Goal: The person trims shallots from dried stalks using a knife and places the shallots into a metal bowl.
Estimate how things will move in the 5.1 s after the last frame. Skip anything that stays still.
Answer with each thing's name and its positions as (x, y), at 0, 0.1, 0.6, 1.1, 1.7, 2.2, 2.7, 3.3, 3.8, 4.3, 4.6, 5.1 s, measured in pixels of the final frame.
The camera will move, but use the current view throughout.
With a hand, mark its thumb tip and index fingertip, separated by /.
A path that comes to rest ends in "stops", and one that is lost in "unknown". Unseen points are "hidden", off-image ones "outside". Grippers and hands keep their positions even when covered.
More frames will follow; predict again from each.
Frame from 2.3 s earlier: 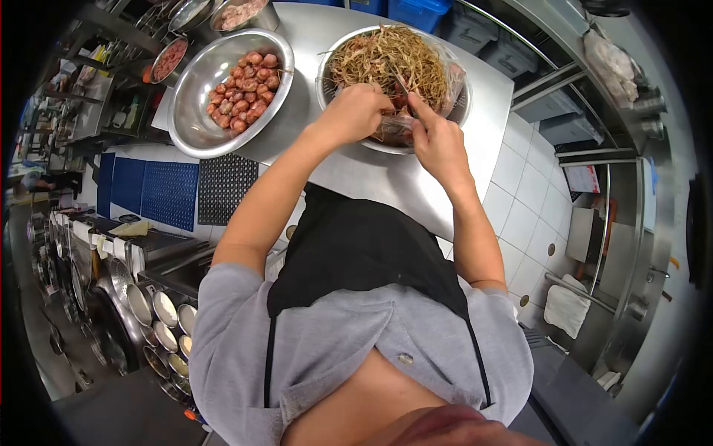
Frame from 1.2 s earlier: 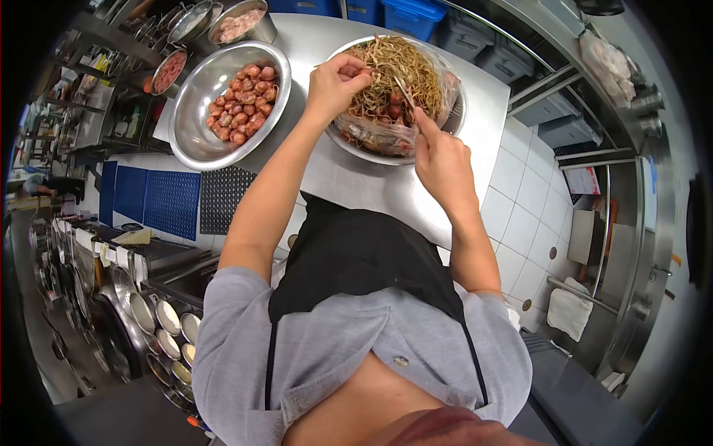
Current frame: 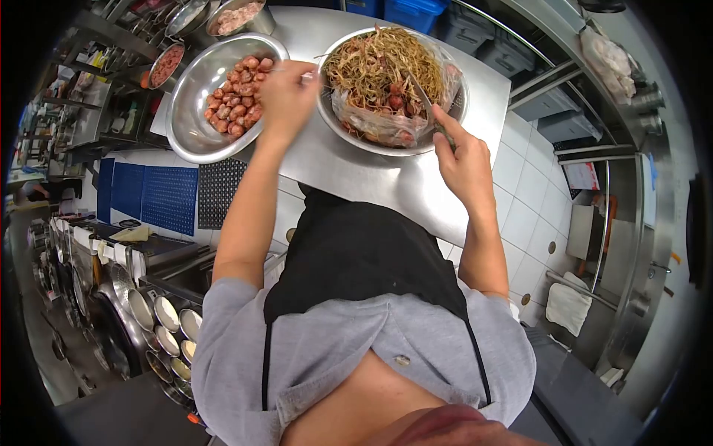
small knife with dark green handle: (429, 109) (432, 111) (440, 107) (393, 79) (376, 80) (369, 84) (421, 112) (431, 141) (395, 80) (382, 79) (378, 73) (403, 109)
red shallot: (396, 101) (396, 101) (362, 67) (349, 61) (357, 63) (250, 70) hidden hidden hidden hidden hidden hidden
red shallot: hidden hidden hidden hidden hidden hidden (386, 93) (412, 81) (377, 51) (375, 56) (373, 59) (262, 71)
left hand: (315, 77)/(316, 69) (378, 94)/(379, 84) (367, 74)/(367, 55) (359, 61)/(357, 50) (367, 67)/(368, 60) (256, 73)/(260, 60) (364, 96)/(372, 93) (410, 72)/(422, 70) (376, 55)/(386, 46) (376, 60)/(383, 51) (376, 62)/(383, 54) (261, 76)/(266, 69)
right hand: (440, 138)/(435, 112) (442, 139)/(438, 113) (442, 137)/(443, 109) (398, 109)/(397, 82) (377, 108)/(382, 85) (373, 110)/(378, 89) (411, 141)/(427, 119) (412, 172)/(431, 153) (384, 104)/(401, 82) (373, 111)/(383, 87) (370, 103)/(381, 82) (393, 135)/(410, 112)

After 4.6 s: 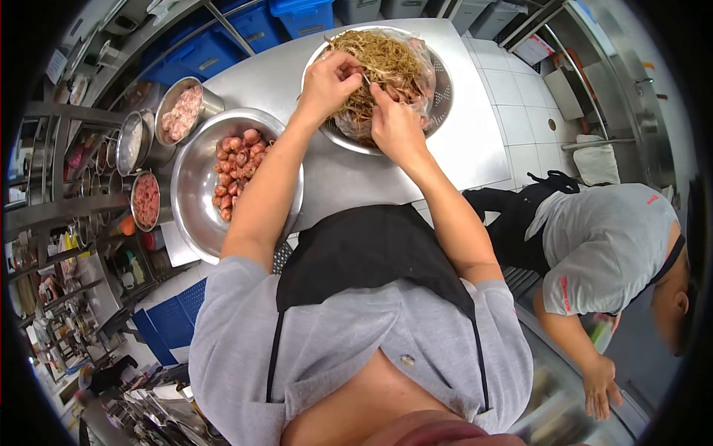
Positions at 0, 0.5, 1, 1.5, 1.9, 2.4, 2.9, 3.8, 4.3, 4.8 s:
small knife with dark green handle: (369, 83) (416, 101) (436, 91) (439, 89) (437, 87) (414, 86) (381, 75) (368, 80) (387, 91) (414, 105)
red shallot: (352, 72) (257, 143) hidden hidden hidden hidden hidden hidden hidden hidden
red shallot: hidden hidden hidden hidden (350, 53) (351, 59) (347, 56) (346, 62) (295, 93) hidden
left hand: (358, 74)/(357, 63) (259, 149)/(257, 140) (403, 98)/(410, 87) (398, 86)/(410, 73) (361, 59)/(369, 47) (366, 64)/(368, 49) (355, 62)/(351, 48) (354, 67)/(353, 56) (294, 93)/(293, 74) (357, 121)/(366, 112)
right hand: (381, 113)/(376, 89) (424, 128)/(422, 101) (425, 118)/(440, 93) (429, 121)/(447, 97) (429, 122)/(445, 98) (410, 115)/(424, 89) (386, 106)/(387, 74) (375, 108)/(374, 83) (397, 122)/(394, 93) (418, 123)/(418, 98)

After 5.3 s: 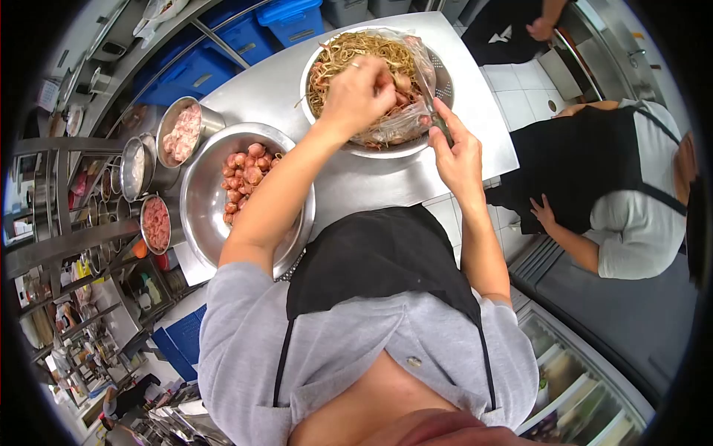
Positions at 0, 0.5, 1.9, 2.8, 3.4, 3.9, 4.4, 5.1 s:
small knife with dark green handle: (431, 105) (372, 77) (396, 106) (381, 84) (368, 79) (425, 96) (448, 107) (367, 79)
red shallot: (384, 81) (337, 72) hidden hidden hidden hidden hidden hidden
red shallot: hidden hidden (316, 99) (349, 72) (337, 77) (269, 148) hidden hidden
left hand: (387, 83)/(385, 63) (332, 68)/(335, 59) (261, 134)/(256, 134) (356, 75)/(350, 65) (345, 83)/(339, 70) (270, 147)/(266, 139) (390, 103)/(392, 93) (346, 75)/(338, 63)
right hand: (433, 130)/(434, 104) (388, 107)/(378, 78) (414, 133)/(404, 106) (398, 115)/(388, 87) (385, 106)/(372, 85) (441, 114)/(428, 91) (455, 128)/(449, 102) (387, 109)/(376, 83)

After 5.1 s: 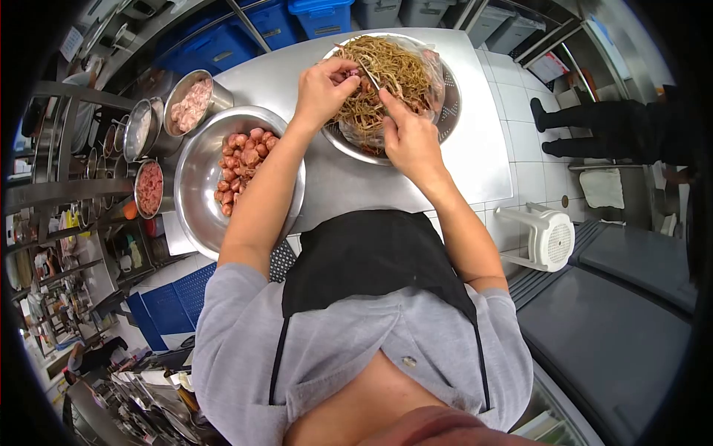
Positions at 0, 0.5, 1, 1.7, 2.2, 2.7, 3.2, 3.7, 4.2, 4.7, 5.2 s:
small knife with dark green handle: (377, 87) (376, 93) (403, 98) (459, 116) (413, 98) (391, 88) (380, 96) (378, 91) (441, 110) (455, 129) (452, 123)
purplish shallot: (352, 75) (353, 79) (261, 126) hidden hidden hidden hidden hidden hidden hidden hidden
red shallot: hidden hidden hidden hidden (358, 56) (352, 78) (355, 78) (331, 86) hidden hidden hidden
left hand: (357, 79)/(352, 65) (357, 81)/(355, 69) (268, 128)/(261, 109) (406, 114)/(414, 108) (365, 71)/(366, 52) (355, 83)/(350, 69) (359, 84)/(358, 71) (332, 91)/(327, 75) (338, 120)/(342, 105) (396, 109)/(405, 100) (403, 96)/(414, 80)
right hand: (390, 119)/(384, 92) (391, 127)/(384, 100) (416, 120)/(410, 92) (462, 144)/(463, 116) (421, 120)/(420, 93) (401, 119)/(396, 93) (395, 130)/(388, 101) (392, 117)/(383, 95) (444, 135)/(444, 105) (458, 155)/(458, 128) (454, 145)/(456, 117)

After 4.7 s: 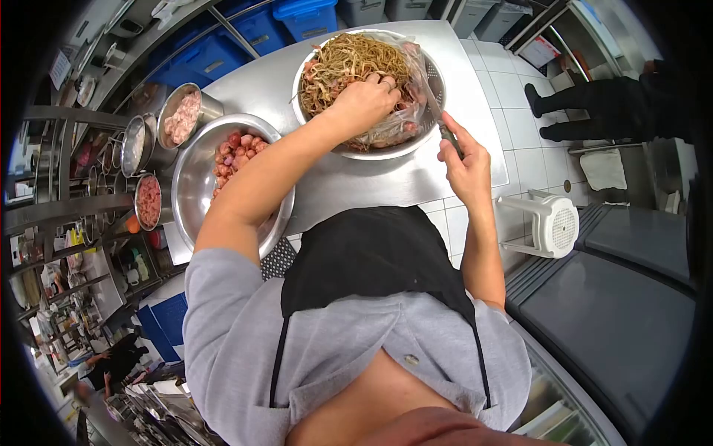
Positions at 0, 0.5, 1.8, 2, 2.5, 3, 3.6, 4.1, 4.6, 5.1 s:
small knife with dark green handle: (439, 117) (435, 112) (376, 92) (371, 83) (348, 82) (343, 83) (346, 95) (344, 98) (335, 90) (407, 100)
cluster of red shallots: hidden (385, 85) (326, 65) (318, 69) (312, 76) (310, 84) (311, 87) (312, 89) (316, 91) (248, 144)
left hand: (380, 104)/(389, 94) (384, 89)/(392, 72) (327, 55)/(330, 51) (327, 65)/(325, 55) (325, 78)/(314, 65) (319, 88)/(310, 77) (319, 90)/(311, 78) (322, 89)/(313, 78) (325, 93)/(317, 82) (255, 142)/(248, 131)
right hand: (444, 143)/(443, 116) (438, 133)/(439, 105) (389, 115)/(383, 89) (381, 112)/(376, 83) (365, 109)/(354, 83) (365, 114)/(351, 86) (368, 131)/(358, 100) (366, 128)/(353, 103) (353, 119)/(342, 97) (418, 129)/(412, 103)

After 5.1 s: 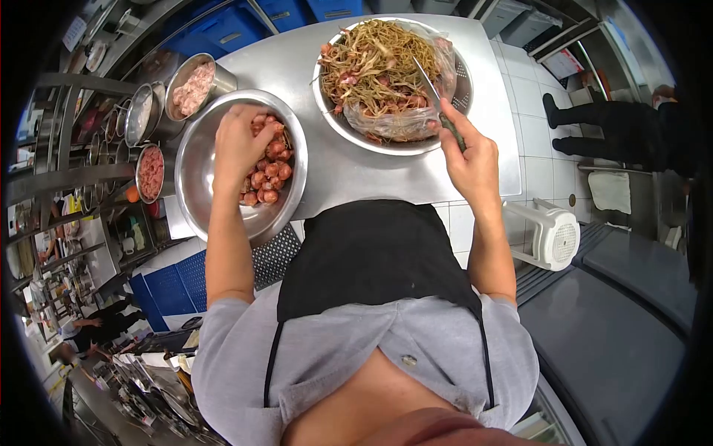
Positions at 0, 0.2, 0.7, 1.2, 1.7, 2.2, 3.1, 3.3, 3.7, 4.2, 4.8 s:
small knife with dark green handle: (437, 99) (431, 97) (438, 97) (402, 49) (407, 68) (410, 70) (368, 68) (372, 70) (376, 70) (375, 81) (379, 78)
small shallot with dried stalk: hidden hidden hidden (382, 87) (333, 70) (342, 51) (353, 62) (346, 70) (329, 68) (343, 57) (350, 62)
left hand: (269, 122)/(263, 110) (376, 93)/(380, 85) (386, 90)/(396, 77) (383, 97)/(386, 80) (342, 67)/(341, 59) (351, 51)/(345, 43) (360, 59)/(357, 50) (343, 65)/(345, 54) (324, 61)/(328, 52) (342, 43)/(341, 42) (357, 47)/(349, 51)
right hand: (444, 130)/(441, 103) (439, 128)/(438, 100) (444, 127)/(444, 99) (414, 77)/(408, 50) (420, 95)/(412, 70) (419, 100)/(414, 74) (381, 97)/(373, 74) (386, 98)/(376, 75) (389, 102)/(383, 75) (388, 115)/(384, 85) (390, 113)/(386, 81)

